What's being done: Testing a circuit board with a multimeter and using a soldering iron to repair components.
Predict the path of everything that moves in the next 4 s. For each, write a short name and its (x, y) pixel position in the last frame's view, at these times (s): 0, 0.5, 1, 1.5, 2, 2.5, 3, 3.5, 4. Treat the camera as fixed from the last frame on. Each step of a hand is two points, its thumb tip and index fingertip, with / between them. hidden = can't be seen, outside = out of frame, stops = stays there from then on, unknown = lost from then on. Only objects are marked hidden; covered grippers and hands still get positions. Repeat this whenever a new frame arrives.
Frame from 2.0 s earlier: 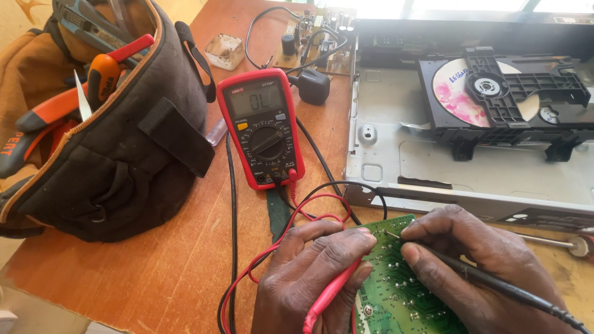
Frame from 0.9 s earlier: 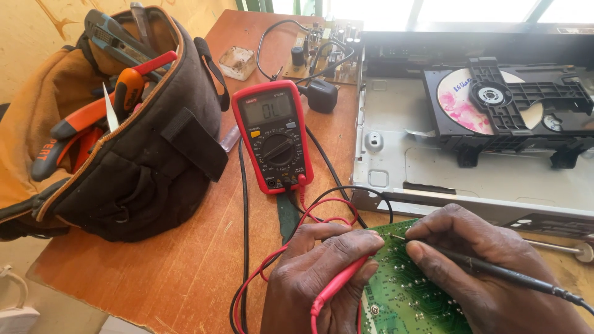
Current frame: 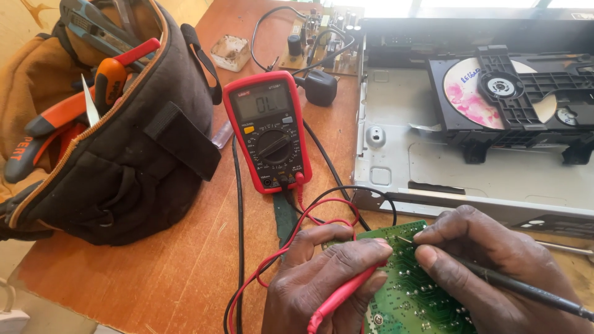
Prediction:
red multimeter probe: (345, 290) (343, 292) (344, 294) (344, 293) (345, 295) (345, 293) (347, 292) (354, 315) (567, 275)
black multimeter probe: (492, 277) (494, 278) (493, 278) (492, 276) (494, 277) (494, 276) (495, 275) (484, 277) outside
left hand: (385, 276)/(388, 252) (379, 270)/(383, 244) (379, 272)/(385, 246) (380, 276)/(386, 247) (380, 278)/(386, 247) (380, 278)/(386, 248) (382, 278)/(387, 248) (404, 300)/(407, 264) (559, 305)/(518, 292)
right hand: (423, 257)/(422, 254) (424, 255)/(423, 252) (421, 256)/(423, 252) (421, 254)/(422, 254) (420, 255)/(423, 257) (421, 255)/(423, 258) (421, 255)/(424, 256) (430, 255)/(431, 251) (585, 307)/(563, 286)

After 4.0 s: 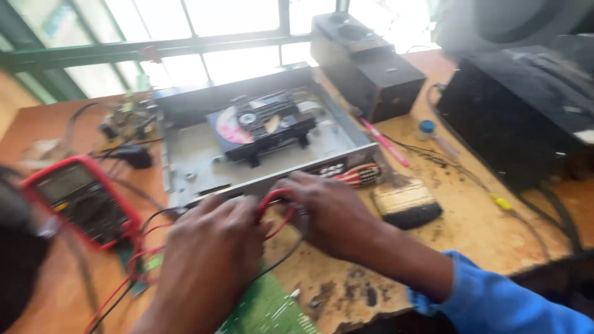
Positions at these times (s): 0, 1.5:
left hand: (271, 217)/(255, 221) (411, 246)/(403, 221)
right hand: (286, 212)/(279, 208) outside

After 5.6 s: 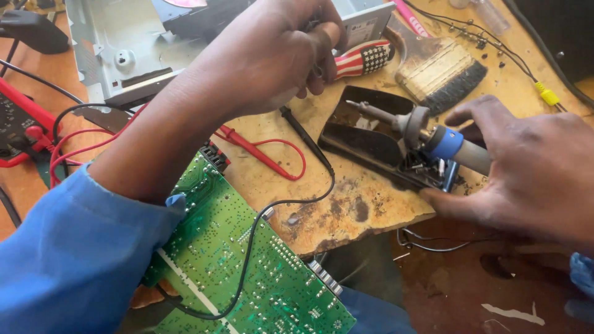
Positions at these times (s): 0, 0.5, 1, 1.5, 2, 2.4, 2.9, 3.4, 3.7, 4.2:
blue-handled soldering iron: (445, 144) (440, 132) (440, 132) (440, 132) (440, 132) (440, 132) (440, 132) (438, 132) (483, 116) outside
black soldering iron stand: (385, 139) (422, 147) stops
solder wire: (314, 67) (371, 67) (397, 42) (401, 69) (381, 88) (421, 82) (438, 144) (448, 183) (438, 179) (433, 161)
left hand: (331, 34)/(334, 60) (380, 81)/(382, 85) (411, 77)/outside (380, 91)/(365, 99) (385, 98)/(378, 139) (458, 115)/(415, 131) (305, 78)/(326, 106) (410, 179)/(400, 198) (402, 178)/(395, 183) (371, 190)/(402, 155)
right hand: (428, 199)/(457, 129) (420, 153)/(462, 71) (418, 65)/(400, 19) (421, 89)/(414, 81) (404, 99)/(396, 103) (457, 76)/(454, 70) (466, 163)/(442, 171) (526, 139)/(462, 121) (552, 120)/(513, 105) outside/(578, 72)

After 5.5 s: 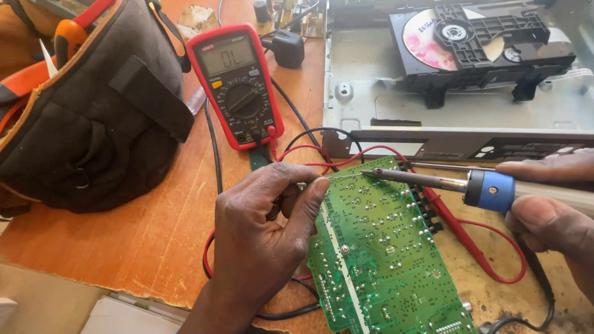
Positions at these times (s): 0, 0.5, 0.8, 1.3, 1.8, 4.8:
right hand: (528, 198)/(501, 171) (525, 193)/(499, 167) (522, 188)/(498, 171) (519, 184)/(494, 174) (533, 188)/(498, 165) unknown

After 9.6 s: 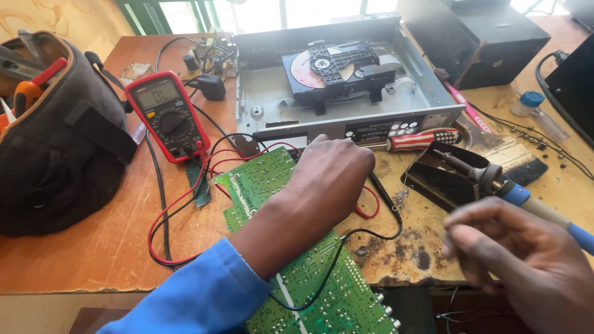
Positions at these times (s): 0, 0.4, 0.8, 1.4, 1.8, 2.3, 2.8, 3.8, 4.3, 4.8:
red multimeter probe: hidden hidden (350, 150) (105, 134) (208, 180) (192, 187) (197, 194) (209, 197) (217, 192) (215, 192)
black multimeter probe: (381, 189) (378, 174) (373, 172) (295, 133) (272, 156) (257, 142) (238, 165) (256, 168) (268, 167) (273, 167)
left hand: (335, 177)/(352, 189) (335, 185)/(350, 193) (328, 149)/(352, 148) (103, 125)/(90, 124) (225, 180)/(207, 181) (220, 179)/(218, 170) (232, 186)/(229, 177) (239, 183)/(240, 176) (246, 180)/(248, 173) (239, 182)/(244, 178)
right hand: (464, 226)/(444, 231) (373, 186)/(380, 171) (365, 177)/(373, 166) (316, 152)/(311, 120) (266, 168)/(257, 166) (294, 151)/(272, 144) (279, 181)/(263, 166) (290, 182)/(276, 167) (294, 179)/(282, 172) (289, 187)/(285, 176)

